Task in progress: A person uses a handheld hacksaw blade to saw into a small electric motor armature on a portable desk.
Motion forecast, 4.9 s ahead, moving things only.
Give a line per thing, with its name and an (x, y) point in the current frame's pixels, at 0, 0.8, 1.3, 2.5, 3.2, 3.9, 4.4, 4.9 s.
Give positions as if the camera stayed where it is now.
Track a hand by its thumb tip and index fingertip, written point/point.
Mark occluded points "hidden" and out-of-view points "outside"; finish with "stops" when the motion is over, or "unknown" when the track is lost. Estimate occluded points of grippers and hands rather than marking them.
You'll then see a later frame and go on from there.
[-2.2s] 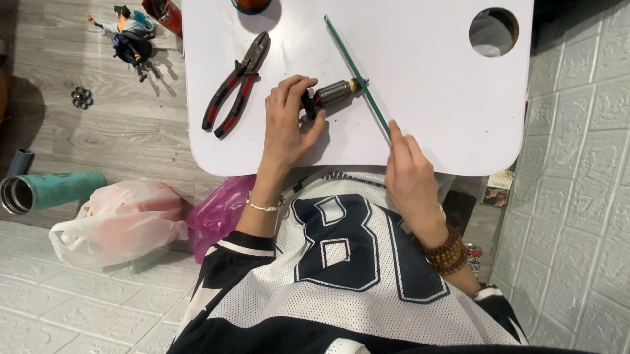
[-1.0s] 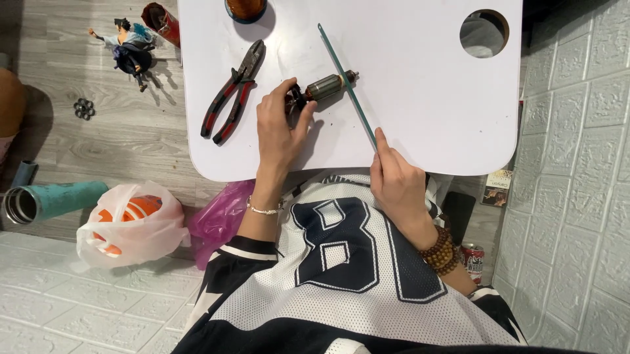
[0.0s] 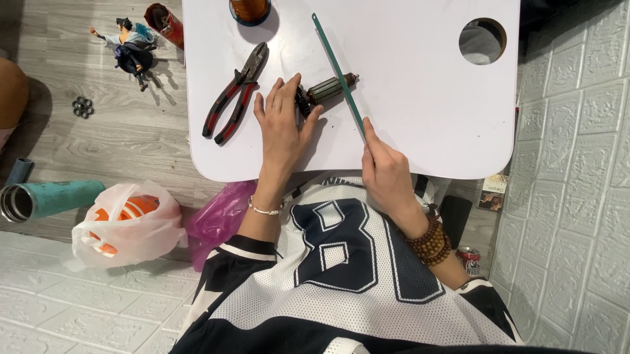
green hacksaw blade: (341, 79) (341, 77) (345, 86) (346, 85) (341, 78) (341, 75) (337, 68) (349, 93)
left hand: (324, 107)/(301, 74) (321, 112)/(305, 84) (321, 112)/(305, 86) stops
right hand: (370, 148)/(363, 118) (367, 141)/(362, 112) (371, 152)/(366, 123) (375, 153)/(369, 124) (370, 143)/(362, 113) (371, 149)/(362, 119) (369, 136)/(360, 104) (376, 157)/(368, 127)

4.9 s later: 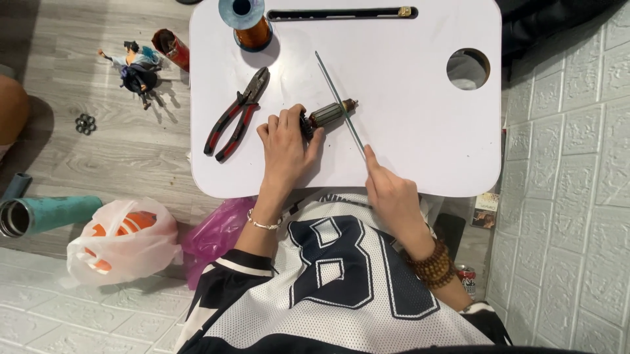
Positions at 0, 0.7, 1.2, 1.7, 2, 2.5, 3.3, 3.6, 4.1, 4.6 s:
green hacksaw blade: (345, 112) (346, 114) (340, 106) (337, 99) (343, 110) (345, 113) (355, 129) (330, 79) (359, 140) (330, 81)
right hand: (371, 172)/(363, 144) (374, 175)/(367, 148) (369, 167)/(362, 140) (364, 158)/(357, 129) (370, 173)/(362, 145) (371, 169)/(363, 141) (382, 187)/(373, 160) (360, 140)/(351, 110) (389, 199)/(379, 171) (360, 141)/(351, 110)

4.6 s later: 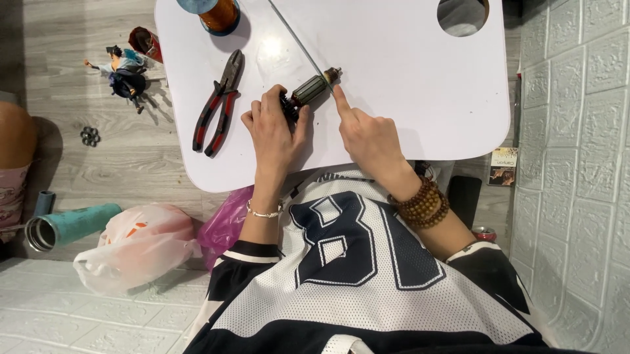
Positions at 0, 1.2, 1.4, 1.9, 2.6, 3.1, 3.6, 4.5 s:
green hacksaw blade: (307, 54) (332, 93) (313, 65) (328, 94) (329, 79) (355, 92) (329, 70) (326, 79)
small motor armature: (309, 89) (307, 89) (308, 91) (305, 90) (321, 103) (314, 96) (317, 93) (314, 99)
left hand: (310, 107)/(286, 89) (303, 109)/(284, 88) (305, 110)/(286, 90) (308, 100)/(282, 92) (320, 115)/(298, 99) (312, 109)/(293, 95) (315, 108)/(293, 93) (317, 116)/(289, 96)
right hand: (349, 115)/(334, 83) (369, 155)/(356, 124) (355, 129)/(340, 98) (368, 159)/(354, 131) (364, 136)/(358, 107) (396, 148)/(389, 122) (366, 126)/(361, 101) (367, 143)/(348, 111)

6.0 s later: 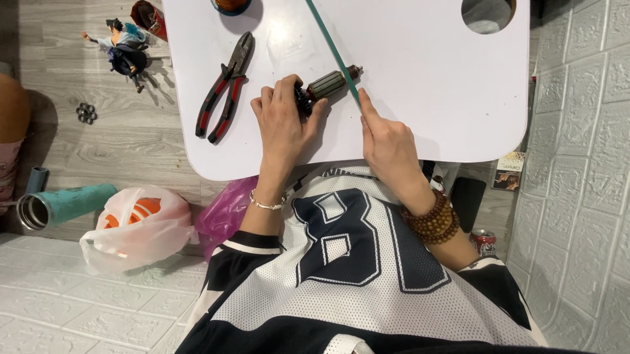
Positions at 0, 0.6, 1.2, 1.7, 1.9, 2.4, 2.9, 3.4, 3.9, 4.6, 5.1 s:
green hacksaw blade: (335, 51) (352, 87) (337, 61) (344, 86) (306, 94) (304, 80) (308, 88) (302, 76) (294, 67) (429, 45) (509, 73)
small motor armature: (327, 85) (325, 84) (324, 82) (325, 85) (326, 84) (327, 83) (326, 82) (326, 83) (327, 85) (360, 129) (387, 153)
left hand: (328, 99)/(302, 82) (327, 97)/(301, 82) (326, 96)/(299, 80) (321, 103)/(297, 74) (315, 106)/(293, 75) (315, 102)/(294, 76) (315, 102)/(292, 76) (319, 103)/(295, 77) (319, 104)/(295, 80) (348, 148)/(324, 113) (367, 179)/(342, 132)
right hand: (367, 116)/(359, 87) (386, 152)/(377, 122) (374, 126)/(364, 97) (380, 159)/(381, 132) (358, 157)/(348, 128) (350, 144)/(340, 113) (352, 150)/(343, 122) (346, 139)/(337, 109) (341, 131)/(331, 100) (427, 120)/(425, 88) (486, 164)/(477, 126)

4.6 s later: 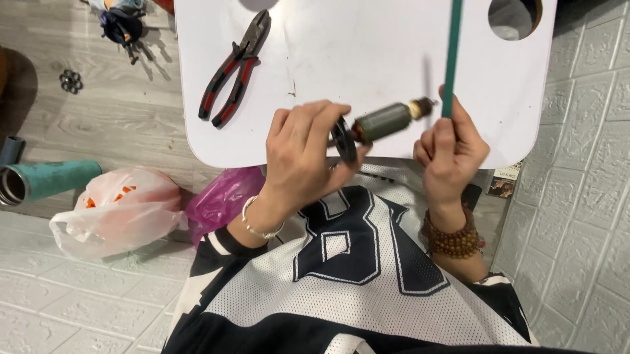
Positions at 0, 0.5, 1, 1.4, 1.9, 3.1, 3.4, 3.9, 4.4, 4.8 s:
green hacksaw blade: (455, 44) (534, 78) (486, 40) (474, 15) (440, 23) (419, 45) (385, 65) (326, 55) (293, 64) (308, 61)
small motor armature: (382, 122) (442, 149) (366, 86) (347, 92) stops
left hand: (367, 140)/(348, 103) (388, 172)/(369, 123) (335, 102)/(316, 79) (343, 99)/(315, 61) (413, 352)/outside (399, 131)/(419, 93) (392, 123)/(399, 110) (345, 98)/(342, 101) (310, 94)/(300, 93) (325, 99)/(316, 99)
right hand: (445, 119)/(445, 88) (501, 167)/(496, 129) (474, 173)/(489, 132) (474, 173)/(483, 131) (443, 173)/(448, 134) (412, 172)/(400, 177) (411, 172)/(359, 163) (326, 346)/(342, 339) (316, 344)/(349, 342) (297, 315)/(351, 317)

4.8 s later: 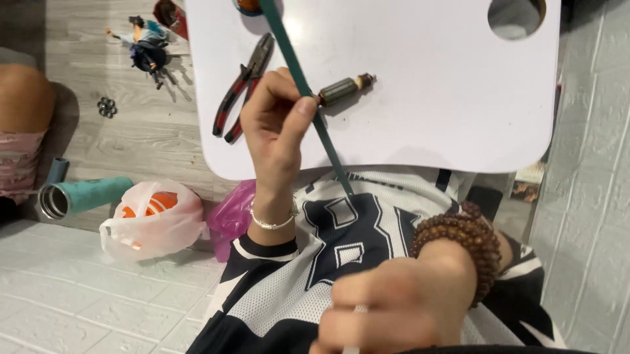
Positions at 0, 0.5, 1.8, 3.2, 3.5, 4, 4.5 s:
green hacksaw blade: (295, 69) (311, 36) (334, 48) (449, 28) (483, 39) (444, 50) (449, 73)
left hand: (313, 103)/(306, 103) (345, 98)/(341, 109) (358, 109)/(369, 95) (339, 61)/(354, 66) (382, 176)/(396, 190) unknown
right hand: (293, 303)/(341, 303) (395, 146)/(350, 144) (385, 162)/(367, 131) (434, 115)/(414, 95) (459, 111)/(442, 94) (436, 124)/(412, 109) (449, 126)/(421, 114)

